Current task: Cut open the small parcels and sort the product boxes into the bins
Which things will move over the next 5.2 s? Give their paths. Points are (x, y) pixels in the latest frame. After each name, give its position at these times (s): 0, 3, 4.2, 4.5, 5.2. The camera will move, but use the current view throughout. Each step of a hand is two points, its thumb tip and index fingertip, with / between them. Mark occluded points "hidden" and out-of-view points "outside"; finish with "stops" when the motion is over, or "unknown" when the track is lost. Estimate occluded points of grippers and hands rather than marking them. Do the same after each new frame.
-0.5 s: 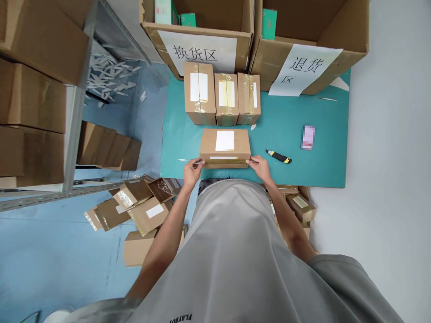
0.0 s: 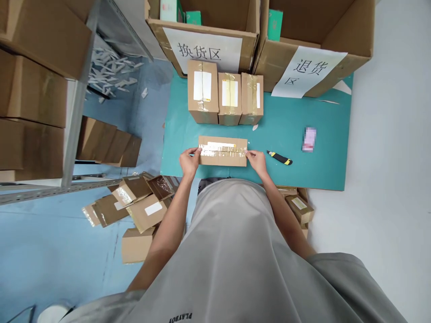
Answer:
small brown cardboard parcel: (223, 151) (219, 149) (234, 147) (236, 149) (227, 157)
left hand: (200, 148)/(199, 149) (198, 153)/(195, 154) (248, 162)/(251, 154) (214, 151)/(215, 142) (202, 165)/(204, 162)
right hand: (243, 149)/(242, 154) (225, 159)/(228, 147) (253, 158)/(250, 162) (254, 155)/(254, 158) (249, 167)/(247, 164)

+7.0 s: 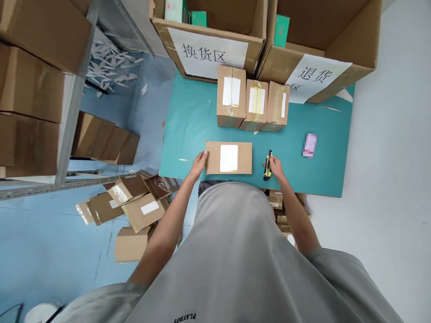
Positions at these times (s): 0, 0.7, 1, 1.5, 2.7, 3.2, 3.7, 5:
small brown cardboard parcel: hidden (238, 155) (245, 157) (244, 156) (240, 158) (229, 156) (247, 154) (250, 154)
black and yellow utility knife: (268, 166) (268, 162) (280, 158) (234, 157) (279, 159) (262, 169) (275, 160) (232, 167)
right hand: (266, 155)/(265, 160) (267, 148)/(266, 155) (274, 145)/(275, 150) (232, 160)/(232, 157) (274, 161)/(273, 160) (252, 160)/(257, 165) (264, 154)/(269, 158) (236, 171)/(236, 167)

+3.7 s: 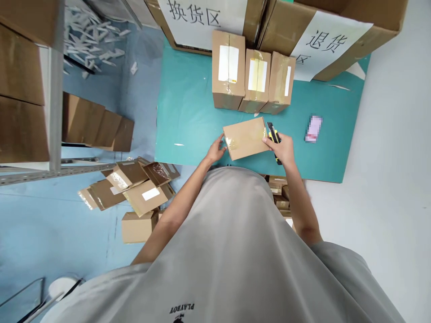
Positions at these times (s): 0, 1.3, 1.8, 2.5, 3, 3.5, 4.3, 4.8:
black and yellow utility knife: (275, 143) (230, 149) (233, 152) (249, 158) (270, 152) (266, 148) (266, 145) (264, 143)
left hand: (230, 146)/(229, 132) (231, 134)/(226, 128) (229, 135)/(225, 128) (229, 135)/(224, 129) (249, 141)/(251, 135) (260, 149)/(265, 141) stops
right hand: (263, 136)/(269, 141) (233, 154)/(233, 150) (236, 160)/(234, 158) (251, 158)/(249, 152) (269, 154)/(268, 148) (266, 150)/(266, 141) (267, 153)/(268, 145) (266, 149)/(267, 141)

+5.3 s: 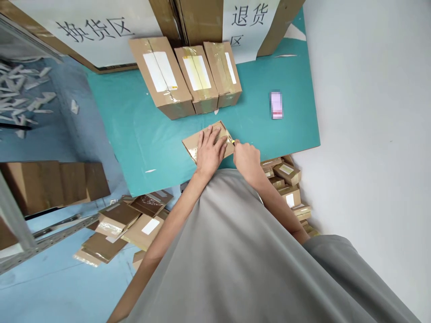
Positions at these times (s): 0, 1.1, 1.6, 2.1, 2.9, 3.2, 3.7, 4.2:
small brown cardboard parcel: (209, 143) (205, 146) (189, 158) (221, 144) (221, 143) (219, 144) (220, 146) (204, 147)
black and yellow utility knife: (234, 142) (242, 149) (223, 147) (250, 135) (207, 148) (220, 144) (261, 136) (242, 148)
left hand: (226, 144)/(227, 139) (220, 148)/(222, 140) (177, 170)/(171, 160) (203, 154)/(198, 146) (203, 154)/(198, 144) (202, 154)/(197, 143) (199, 155)/(195, 144) (179, 161)/(174, 151)
right hand: (239, 147)/(236, 147) (242, 151)/(241, 144) (219, 140)/(219, 146) (248, 135)/(247, 138) (210, 149)/(207, 147) (226, 142)/(223, 146) (263, 136)/(261, 137) (228, 144)/(236, 148)

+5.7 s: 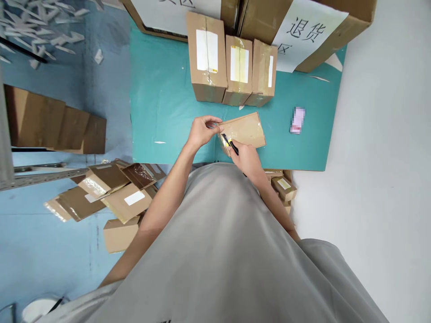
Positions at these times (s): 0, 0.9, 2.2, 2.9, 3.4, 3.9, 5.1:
small brown cardboard parcel: (242, 132) (248, 137) (245, 132) (249, 135) (247, 139) (248, 137) (235, 137)
black and yellow utility knife: (231, 144) (274, 143) (271, 137) (274, 139) (274, 149) (284, 154) (278, 150)
left hand: (223, 129)/(221, 123) (234, 130)/(235, 122) (254, 146)/(259, 135) (254, 146)/(258, 138) (255, 147)/(258, 140) (253, 143)/(256, 138) (221, 144)/(206, 121)
right hand: (230, 148)/(228, 145) (265, 142)/(263, 140) (265, 143)/(266, 137) (267, 143)/(264, 143) (268, 153)/(267, 150) (275, 158)/(273, 158) (261, 133)/(258, 136)

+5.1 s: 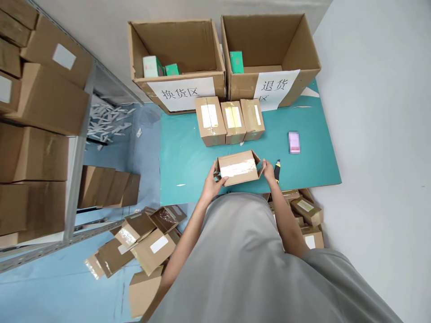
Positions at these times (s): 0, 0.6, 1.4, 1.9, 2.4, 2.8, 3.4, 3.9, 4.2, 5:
small brown cardboard parcel: (238, 168) (221, 176) (222, 168) (224, 172) (229, 175) stops
green and pink product box: hidden (221, 174) (221, 174) (221, 174) (228, 172) (227, 172) (229, 173) (212, 168) (208, 175) (201, 164)
left hand: (229, 176)/(215, 161) (212, 177)/(207, 170) (218, 188)/(223, 177) (210, 185)/(202, 179) (220, 177)/(222, 170) (220, 175)/(222, 165) (216, 178)/(224, 167) (211, 181)/(208, 163) (217, 182)/(215, 165) (215, 170)/(206, 159)
right hand: (263, 159)/(262, 162) (245, 160)/(242, 164) (233, 163)/(240, 142) (257, 160)/(261, 152) (246, 162)/(241, 160) (241, 166)/(239, 163) (244, 159)/(240, 157) (239, 156)/(236, 152) (234, 151)/(233, 133) (225, 135)/(229, 114)

